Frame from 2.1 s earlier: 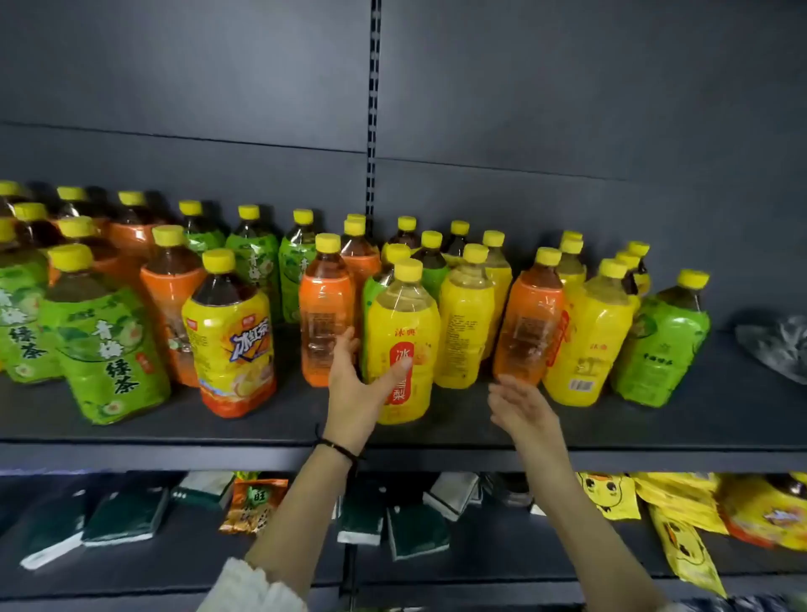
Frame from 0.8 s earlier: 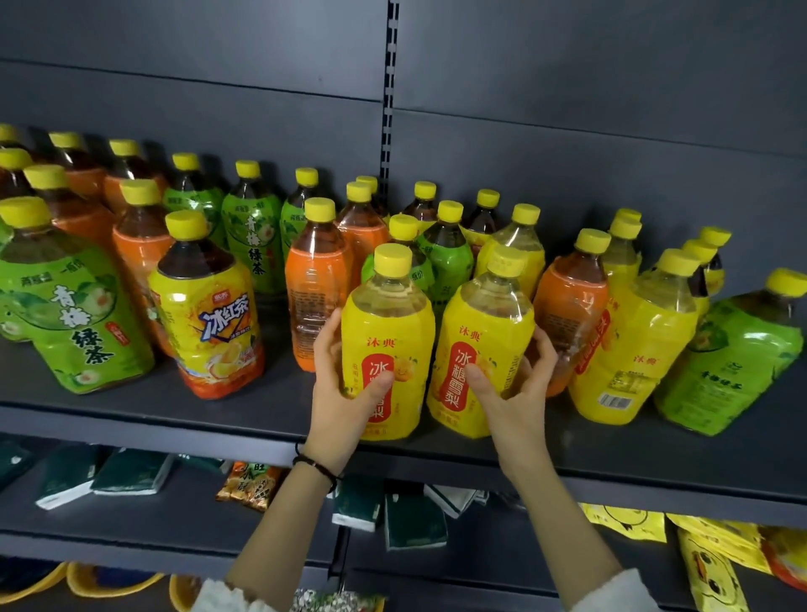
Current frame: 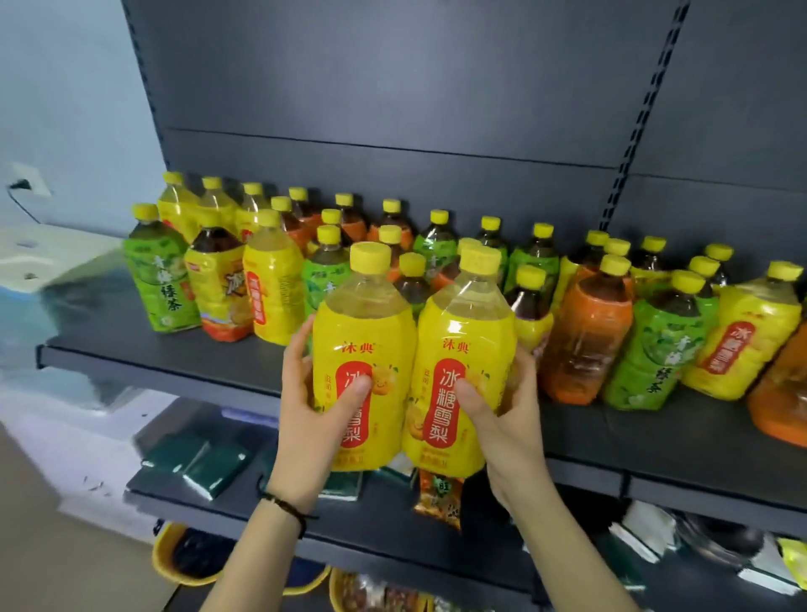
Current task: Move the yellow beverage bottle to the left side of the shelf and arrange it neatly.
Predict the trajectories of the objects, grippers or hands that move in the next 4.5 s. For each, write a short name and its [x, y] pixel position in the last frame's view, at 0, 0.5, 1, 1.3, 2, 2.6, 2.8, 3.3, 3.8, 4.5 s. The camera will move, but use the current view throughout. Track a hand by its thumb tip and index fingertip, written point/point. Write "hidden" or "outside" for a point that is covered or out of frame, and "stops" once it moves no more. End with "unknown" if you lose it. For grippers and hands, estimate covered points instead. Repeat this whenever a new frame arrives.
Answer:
yellow pear drink bottle: [362, 363] [46, 298] outside outside outside outside outside stops
yellow pear drink bottle: [459, 366] [195, 307] [101, 284] [42, 273] [80, 259] [102, 259] [85, 257] [83, 255] [93, 250] [96, 254]
green plum tea bottle: [160, 271] [160, 271] [160, 271] [160, 271] [160, 271] [160, 271] [160, 271] [171, 251] [165, 262] [153, 302]
left hand: [369, 384]/[316, 316] [99, 317]/[72, 279] [22, 282]/[18, 260] outside [77, 251]/[82, 233] [60, 237]/[97, 235] [68, 265]/[100, 243] [82, 262]/[99, 243] [93, 258]/[112, 241] [102, 258]/[111, 244]
right hand: [455, 392]/[492, 331] [179, 325]/[240, 283] [85, 299]/[149, 262] [18, 294]/[97, 258] [54, 270]/[147, 251] [85, 268]/[153, 249] [81, 268]/[135, 247] [143, 250]/[205, 238] [124, 253]/[195, 251] [119, 302]/[182, 287]

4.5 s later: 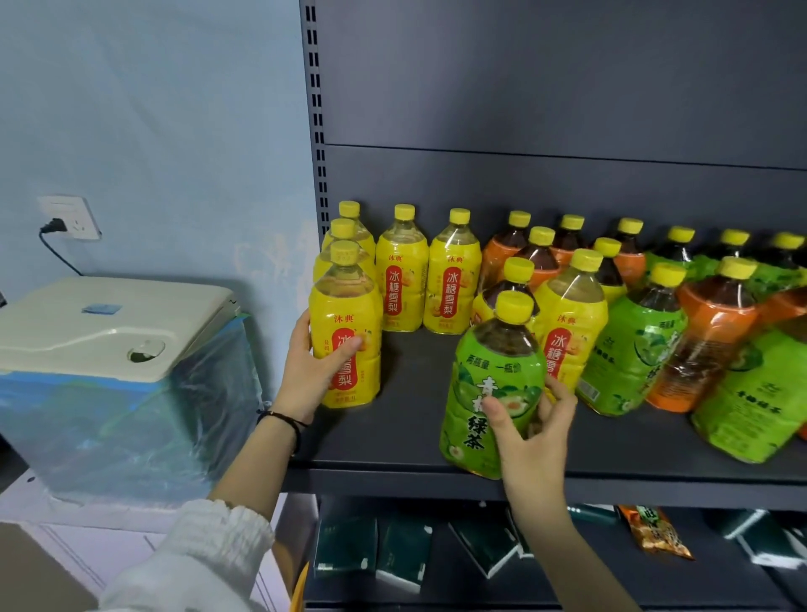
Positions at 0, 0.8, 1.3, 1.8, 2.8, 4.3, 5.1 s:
yellow pear drink bottle: [567, 318] [567, 318] [567, 318] [567, 318] [567, 329] [525, 409] [423, 341]
green plum tea bottle: [494, 389] [507, 363] [507, 363] [507, 363] [511, 360] [568, 329] [542, 359]
left hand: [366, 334]/[332, 308] [327, 316]/[328, 300] [334, 304]/[340, 293] [347, 323]/[332, 297] [522, 371]/[478, 320] [521, 438]/[487, 377] [439, 388]/[394, 359]
right hand: [485, 401]/[536, 365] [381, 370]/[400, 335] [339, 325]/[381, 282] [361, 353]/[372, 330] [560, 367]/[596, 338] [529, 458]/[540, 401] [505, 381]/[577, 329]

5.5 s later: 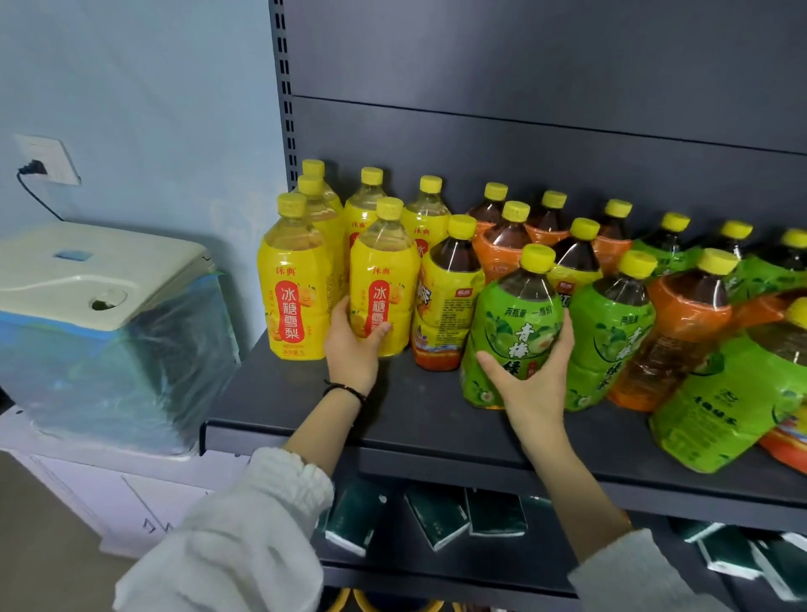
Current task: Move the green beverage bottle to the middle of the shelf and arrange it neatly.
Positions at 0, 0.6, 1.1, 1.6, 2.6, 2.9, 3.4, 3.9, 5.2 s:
yellow pear drink bottle: [383, 280] [385, 262] stops
green plum tea bottle: [512, 331] [512, 325] [521, 332] [534, 344] [509, 351] [555, 365] [584, 365] [581, 364] [507, 343]
green plum tea bottle: [608, 332] [608, 332] [608, 332] [608, 332] [573, 342] [617, 364] [566, 332] stops
green plum tea bottle: [734, 394] [734, 394] [734, 394] [734, 394] [734, 394] [734, 394] [734, 394] [704, 385] [601, 356]
orange jasmine tea bottle: [673, 334] [673, 334] [673, 334] [673, 334] [673, 334] [673, 334] [673, 334] [673, 334] [653, 303]
iced black tea bottle with yellow label: [448, 297] [448, 297] [449, 286] [459, 277] stops
left hand: [389, 321]/[351, 297] [407, 313]/[371, 298] [468, 307]/[413, 283] [548, 384]/[495, 321] [505, 390]/[470, 333] [554, 401]/[512, 342] [590, 399]/[520, 347] [579, 399]/[512, 345] [493, 377]/[458, 333]
right hand: [478, 352]/[562, 305] [481, 353]/[552, 311] [483, 363]/[551, 318] [598, 368]/[630, 353] [557, 360]/[612, 325] [614, 384]/[657, 343] [771, 440]/[783, 423] [722, 426]/[778, 372] [655, 310]/[669, 296]

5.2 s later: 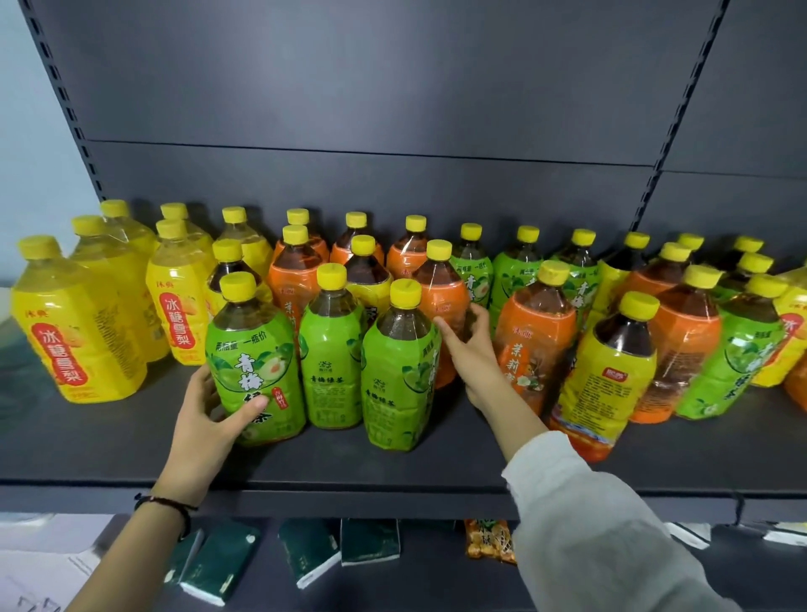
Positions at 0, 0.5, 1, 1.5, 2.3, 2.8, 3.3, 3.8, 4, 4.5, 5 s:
green plum tea bottle: [255, 363] [254, 363] [258, 364] [264, 363] [292, 378] [309, 383] [311, 386] [312, 385] [311, 382] [315, 385] [324, 387]
orange jasmine tea bottle: [532, 338] [532, 338] [532, 338] [510, 358] [593, 428] [736, 420] [726, 401] [731, 397] [753, 402] stops
iced black tea bottle with yellow label: [605, 379] [605, 379] [605, 379] [605, 379] [605, 379] [605, 379] [605, 379] [605, 379] [605, 379] [634, 373] [643, 379]
left hand: [265, 399]/[234, 358] [263, 397]/[240, 359] [267, 397]/[245, 361] [271, 400]/[248, 362] [301, 417]/[273, 374] [320, 417]/[291, 375] [317, 418]/[302, 388] [319, 419]/[300, 383] [320, 421]/[292, 379] [321, 423]/[302, 383] [333, 426]/[302, 378]
right hand: [434, 316]/[462, 301] [440, 305]/[458, 292] [517, 297]/[596, 255] [487, 329]/[532, 264] [565, 415]/[643, 350] [708, 396]/outside [714, 392]/outside [703, 418]/[789, 396] [600, 428]/[684, 391] [593, 391]/[679, 356] [537, 422]/[601, 382]

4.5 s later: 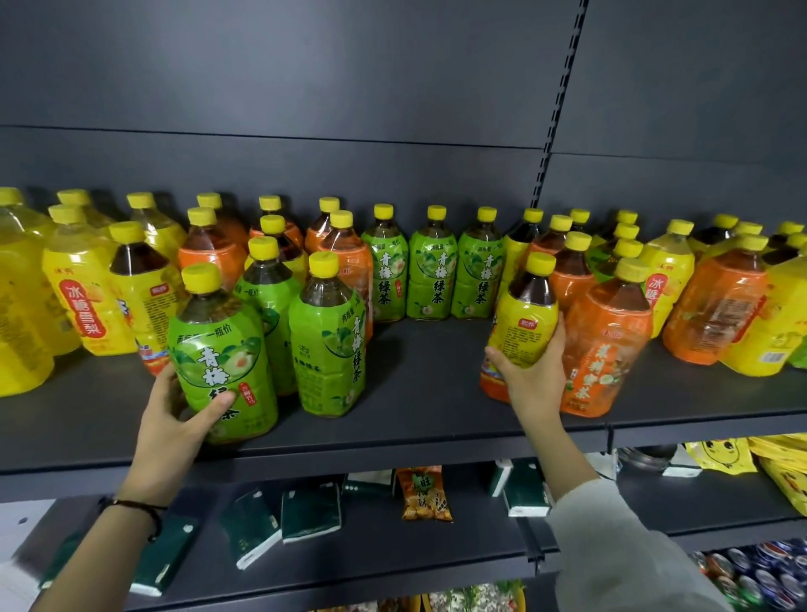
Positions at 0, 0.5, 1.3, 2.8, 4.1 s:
green plum tea bottle: [222, 357] [228, 360] [292, 364] [325, 336] [425, 318]
green plum tea bottle: [328, 338] [328, 338] [386, 340] [392, 285] [385, 256]
left hand: [230, 393]/[207, 355] [241, 394]/[210, 352] [329, 413]/[274, 357] [335, 390]/[289, 342] [303, 348]/[234, 303]
right hand: [487, 347]/[557, 311] [430, 374]/[483, 334] [385, 374]/[419, 334] [395, 289]/[420, 281] [390, 351]/[457, 302]

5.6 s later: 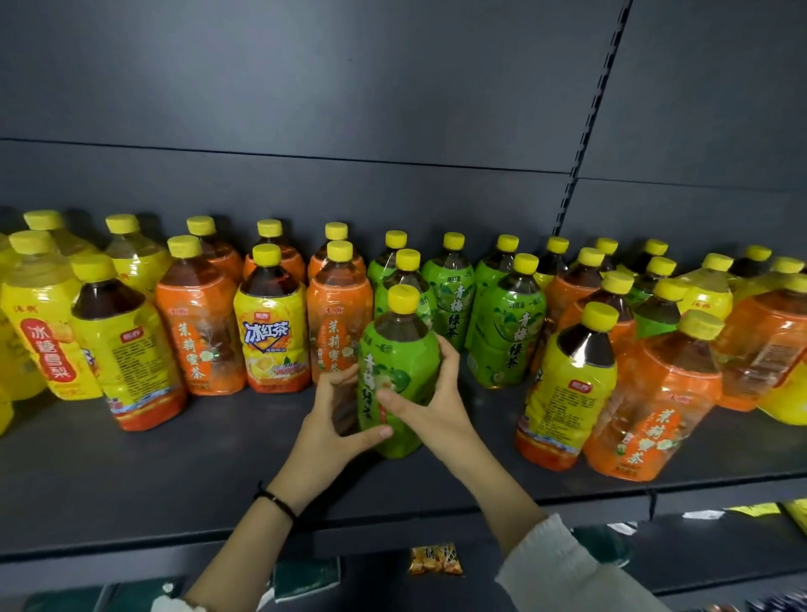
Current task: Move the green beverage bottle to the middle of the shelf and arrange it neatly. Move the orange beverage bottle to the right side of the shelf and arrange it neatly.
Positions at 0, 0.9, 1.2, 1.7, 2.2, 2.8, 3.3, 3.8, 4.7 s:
green plum tea bottle: [400, 372] [476, 344] [467, 337] [462, 320] stops
green plum tea bottle: [401, 284] [417, 318] [409, 320] [409, 318] [401, 320] stops
iced black tea bottle with yellow label: [272, 322] [272, 322] [272, 322] [272, 322] [272, 322] [272, 322] [286, 320] [292, 374] [253, 401]
left hand: [398, 428]/[366, 370] [445, 308]/[395, 242] [433, 309]/[395, 243] [425, 307]/[389, 243] [405, 333]/[371, 292] [312, 285]/[244, 265] [301, 320]/[239, 276] [312, 358]/[249, 302] [158, 355]/[70, 326]
right hand: [374, 400]/[421, 332] [446, 370]/[518, 332] [445, 364]/[509, 321] [442, 342]/[504, 307] [451, 343]/[496, 312] [383, 341]/[427, 306] [394, 333]/[427, 306] [354, 360]/[386, 312] [276, 419]/[325, 351]

